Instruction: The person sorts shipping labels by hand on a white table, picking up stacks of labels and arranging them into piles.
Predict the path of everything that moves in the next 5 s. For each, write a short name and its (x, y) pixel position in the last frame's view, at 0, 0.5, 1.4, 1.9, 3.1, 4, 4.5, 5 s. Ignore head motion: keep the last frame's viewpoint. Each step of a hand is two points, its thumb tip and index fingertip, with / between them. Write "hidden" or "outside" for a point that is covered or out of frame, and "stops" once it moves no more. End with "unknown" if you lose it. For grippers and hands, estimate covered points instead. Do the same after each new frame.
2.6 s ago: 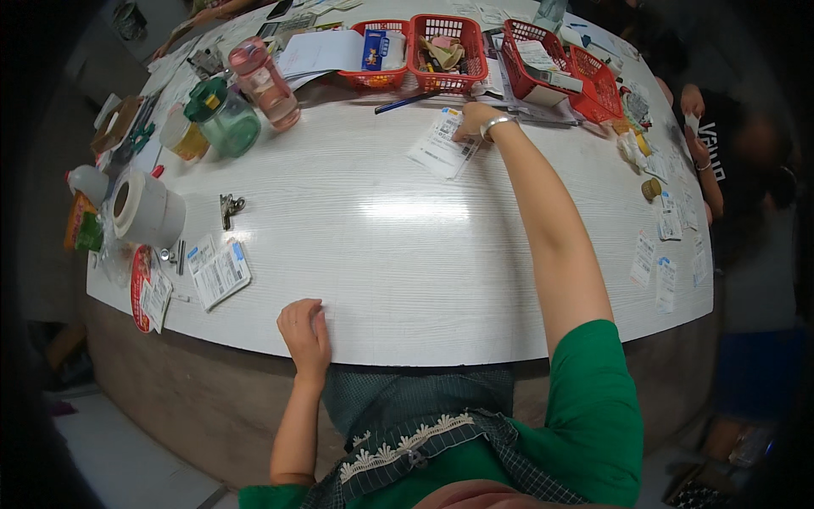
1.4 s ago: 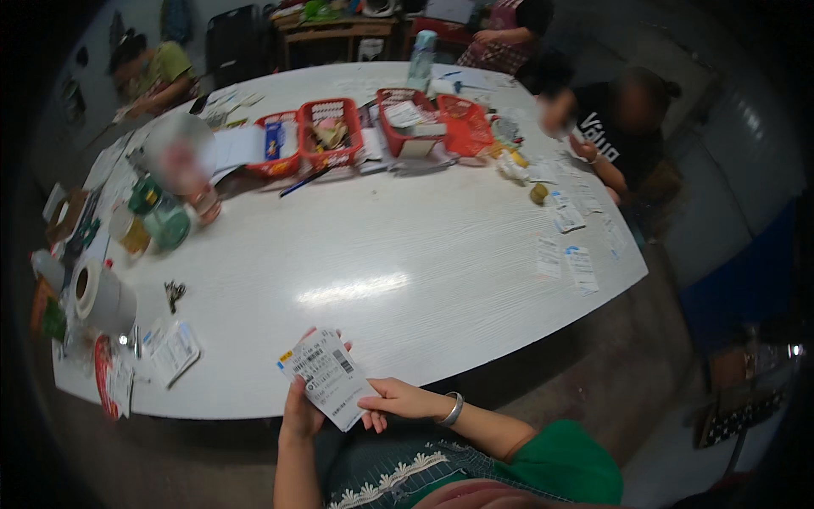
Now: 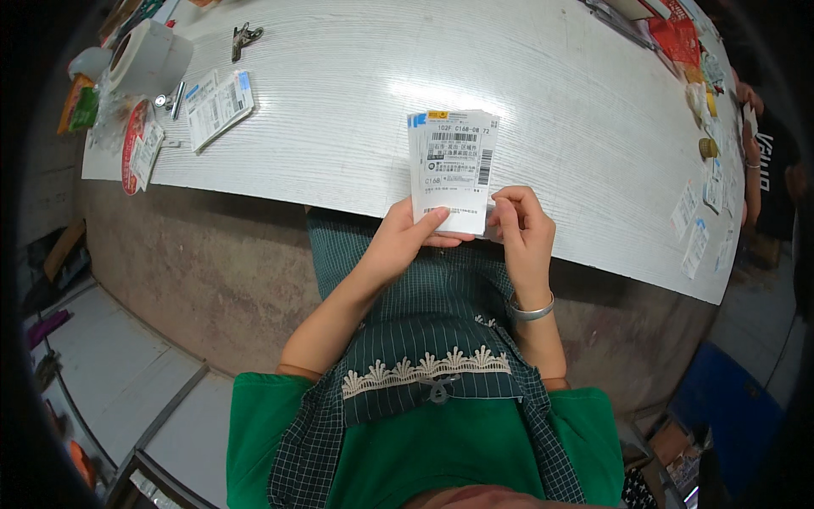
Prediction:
stack of shipping labels: (452, 172) (437, 165) (390, 155) (397, 154) (381, 147) (336, 169) (345, 159) (433, 162)
shipping label with yellow logo: (455, 172) (539, 163) (549, 161) stops
shipping label with blue header: hidden (441, 169) (482, 143) (488, 144) hidden hidden hidden hidden
shipping label with blue header: hidden hidden (391, 155) (406, 157) (482, 135) (489, 130) stops
shipping label with orange logo, code 303: hidden hidden hidden hidden (372, 148) (394, 129) (386, 112) (386, 112)
shipping label with orange logo, code 620: hidden hidden hidden hidden hidden (352, 165) (472, 143) (592, 198)
small bunch of blue-header labels: hidden hidden hidden hidden hidden hidden (345, 159) (455, 170)
left hand: (446, 207)/(457, 200) (449, 203)/(457, 192) (406, 192)/(419, 182) (415, 193)/(421, 180) (407, 188)/(412, 172) (359, 201)/(359, 181) (362, 196)/(378, 183) (445, 213)/(443, 190)
right hand: (497, 200)/(499, 204) (549, 185)/(561, 206) (497, 175)/(507, 191) (477, 205)/(483, 213) (494, 152)/(511, 161) (425, 140)/(446, 146) (498, 161)/(501, 182) (554, 197)/(557, 199)

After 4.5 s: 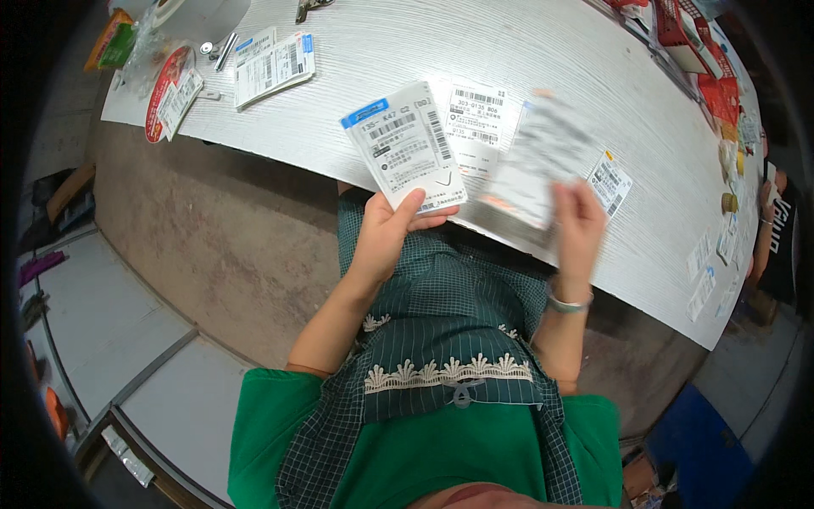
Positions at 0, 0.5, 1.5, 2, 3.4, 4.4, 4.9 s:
stack of shipping labels: (406, 148) (493, 169) (446, 152) (446, 153) (484, 174) (323, 142) (378, 135)
shipping label with orange logo, code 303: (474, 130) (474, 130) (474, 130) (474, 130) (474, 130) (431, 244) (472, 212)
shipping label with orange logo, code 620: (537, 159) (632, 237) stops
small bunch of blue-header labels: (406, 148) (512, 181) (545, 172) (546, 175) (506, 176) (313, 145) (370, 141)
left hand: (419, 188)/(434, 178) (497, 221)/(496, 198) (456, 198)/(463, 181) (463, 201)/(466, 181) (452, 207)/(470, 201) (325, 174)/(330, 158) (371, 175)/(380, 154)
right hand: (556, 182)/(554, 202) (595, 225)/(597, 227) (559, 199)/(555, 211) (561, 203)/(556, 213) (521, 207)/(522, 220) (444, 203)/(451, 175) (518, 180)/(519, 179)

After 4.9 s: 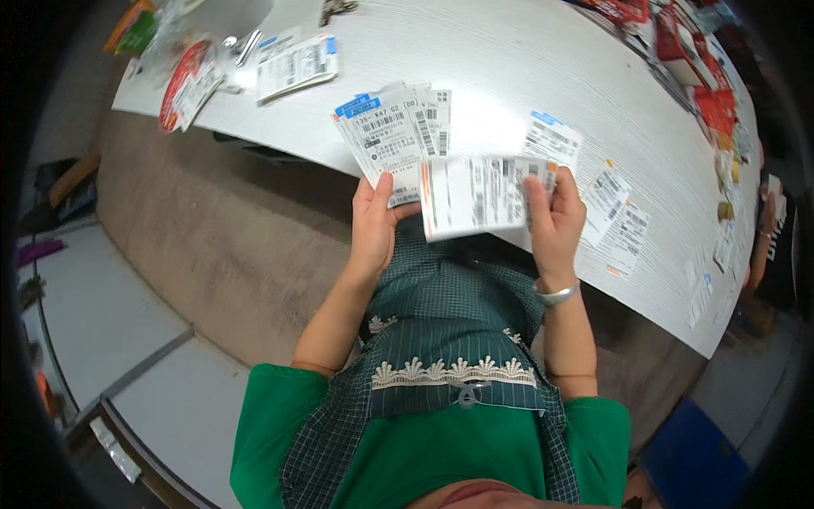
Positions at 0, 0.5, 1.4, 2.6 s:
stack of shipping labels: (392, 137) (381, 119) (388, 95) (480, 117)
shipping label with blue header: hidden (548, 174) (532, 169) hidden
shipping label with blue header: (551, 145) (544, 159) (538, 166) (506, 127)
shipping label with orange logo, code 303: (487, 195) (433, 146) (437, 130) (544, 148)
small bunch of blue-header labels: (384, 143) (366, 117) (373, 99) hidden
left hand: (384, 174)/(392, 156) (382, 161)/(384, 141) (390, 142)/(394, 125) (475, 150)/(477, 137)
right hand: (523, 181)/(523, 180) (556, 152)/(570, 130) (551, 157)/(562, 141) (607, 184)/(600, 180)

